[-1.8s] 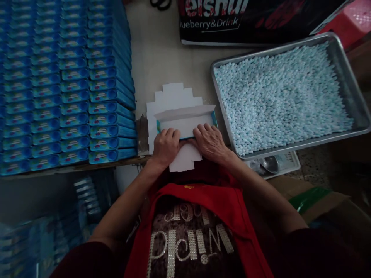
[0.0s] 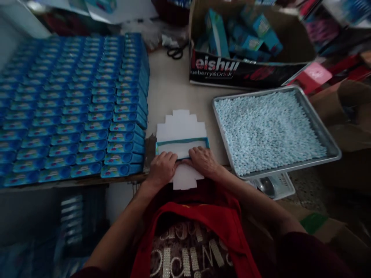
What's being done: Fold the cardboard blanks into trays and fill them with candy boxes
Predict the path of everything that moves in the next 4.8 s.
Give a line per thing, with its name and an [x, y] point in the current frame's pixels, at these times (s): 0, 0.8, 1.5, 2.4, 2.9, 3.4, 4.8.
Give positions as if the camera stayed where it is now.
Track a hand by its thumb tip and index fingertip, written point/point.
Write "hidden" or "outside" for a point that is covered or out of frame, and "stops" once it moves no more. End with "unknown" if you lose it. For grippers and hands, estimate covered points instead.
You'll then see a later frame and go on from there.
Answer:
white and teal cardboard tray blank: [182, 148] [229, 32] stops
white and teal cardboard tray blank: [181, 129] [185, 148] [193, 136] [192, 161] [189, 158] [198, 165] [193, 162]
left hand: [179, 160]/[175, 162] [183, 128]/[179, 111] [177, 104]/[163, 93] [176, 138]/[174, 130] [170, 141]/[181, 129] [187, 126]/[184, 124] [188, 135]/[190, 131]
right hand: [184, 158]/[191, 156] [196, 123]/[197, 112] [212, 119]/[211, 112] [204, 143]/[190, 137] [201, 135]/[202, 126] [200, 134]/[195, 134] [203, 138]/[198, 128]

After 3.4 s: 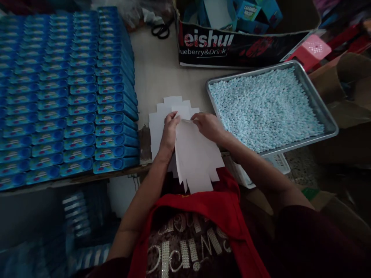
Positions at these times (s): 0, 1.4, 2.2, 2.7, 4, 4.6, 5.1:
white and teal cardboard tray blank: [196, 153] [190, 151] [190, 151] hidden [194, 159] [193, 156] [188, 161]
left hand: [181, 113]/[178, 112] [183, 124]/[185, 119] [179, 126]/[175, 116] [158, 176]/[151, 173] [182, 143]/[184, 134] [180, 135]/[181, 132] [176, 141]/[179, 135]
right hand: [195, 121]/[190, 122] [199, 125]/[193, 116] [180, 126]/[180, 126] unknown

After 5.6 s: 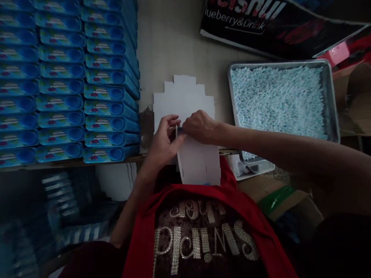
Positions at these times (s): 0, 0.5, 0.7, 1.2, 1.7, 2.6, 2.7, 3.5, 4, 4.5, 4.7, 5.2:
white and teal cardboard tray blank: [198, 156] [202, 139] [199, 129] [198, 128] [198, 134] [183, 128] [183, 128] [249, 43] outside stops
white and teal cardboard tray blank: [183, 99] [183, 99] [183, 99] [183, 99] [183, 99] [183, 99] [183, 99] [183, 99] [183, 99] [189, 140] [190, 143] [202, 142]
left hand: [182, 135]/[177, 119] [192, 144]/[188, 147] [196, 136]/[191, 140] [196, 148]/[190, 141] [184, 144]/[190, 149] [184, 134]/[183, 131] [184, 139]/[181, 131] [182, 108]/[171, 91] [184, 102]/[180, 74] [178, 90]/[179, 90] [180, 93]/[183, 90] [187, 87]/[180, 88]

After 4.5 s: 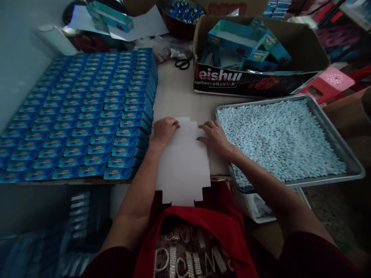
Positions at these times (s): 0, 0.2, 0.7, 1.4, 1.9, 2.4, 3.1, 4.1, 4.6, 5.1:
white and teal cardboard tray blank: [183, 164] [183, 167] [179, 163] [188, 168] [187, 167] [175, 159] [188, 169] [188, 166] [187, 164] [179, 154]
left hand: [177, 126]/[178, 125] [178, 128]/[180, 126] [175, 125]/[170, 126] [174, 152]/[178, 137] [173, 152]/[173, 136] [162, 148]/[163, 134] [175, 145]/[182, 139] [183, 143]/[185, 140] [179, 146]/[184, 140] [163, 149]/[160, 141]
right hand: [198, 137]/[198, 127] [198, 140]/[199, 129] [196, 145]/[202, 126] [204, 147]/[201, 138] [186, 138]/[183, 133] [201, 137]/[204, 127] [196, 138]/[193, 141] [190, 137]/[192, 138] [188, 142]/[190, 142] unknown

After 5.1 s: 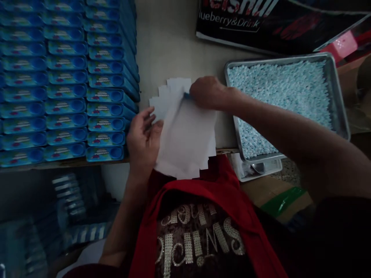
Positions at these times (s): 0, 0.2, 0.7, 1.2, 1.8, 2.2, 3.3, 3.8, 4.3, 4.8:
white and teal cardboard tray blank: [190, 126] [185, 119] [182, 130] [195, 156] [197, 154] [194, 153] [201, 142] [196, 130] [192, 131] [203, 134]
left hand: [167, 120]/[160, 109] [160, 160]/[149, 152] [162, 126]/[143, 111] [183, 139]/[182, 127] [180, 121]/[178, 121] [183, 126]/[184, 122] [194, 153]/[190, 150] [196, 137]/[191, 137] [196, 147]/[186, 146] [186, 124]/[186, 132]

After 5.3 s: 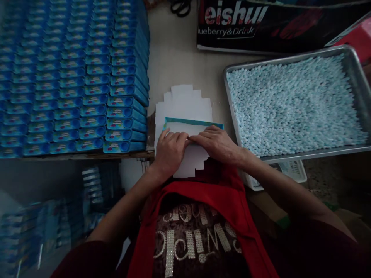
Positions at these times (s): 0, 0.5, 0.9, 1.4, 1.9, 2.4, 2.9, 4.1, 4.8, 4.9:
white and teal cardboard tray blank: [192, 130] [189, 130] [188, 130] outside outside outside hidden hidden hidden hidden
white and teal cardboard tray blank: [183, 106] [183, 106] [183, 106] [183, 106] [185, 134] [194, 123] [197, 143] [200, 136] [196, 143] [198, 142]
left hand: [189, 139]/[187, 139] [187, 144]/[184, 137] [186, 142]/[178, 146] [188, 102]/[180, 80] [184, 110]/[177, 93] [179, 94]/[163, 78] [179, 119]/[179, 111] [174, 92]/[178, 105] [184, 115]/[187, 110] [184, 116]/[187, 112]
right hand: [199, 140]/[190, 137] [198, 142]/[197, 141] [187, 141]/[196, 139] outside [196, 111]/[199, 96] [220, 100]/[221, 92] [208, 113]/[203, 115] [208, 111]/[203, 97] [199, 111]/[200, 112] [195, 109]/[198, 108]

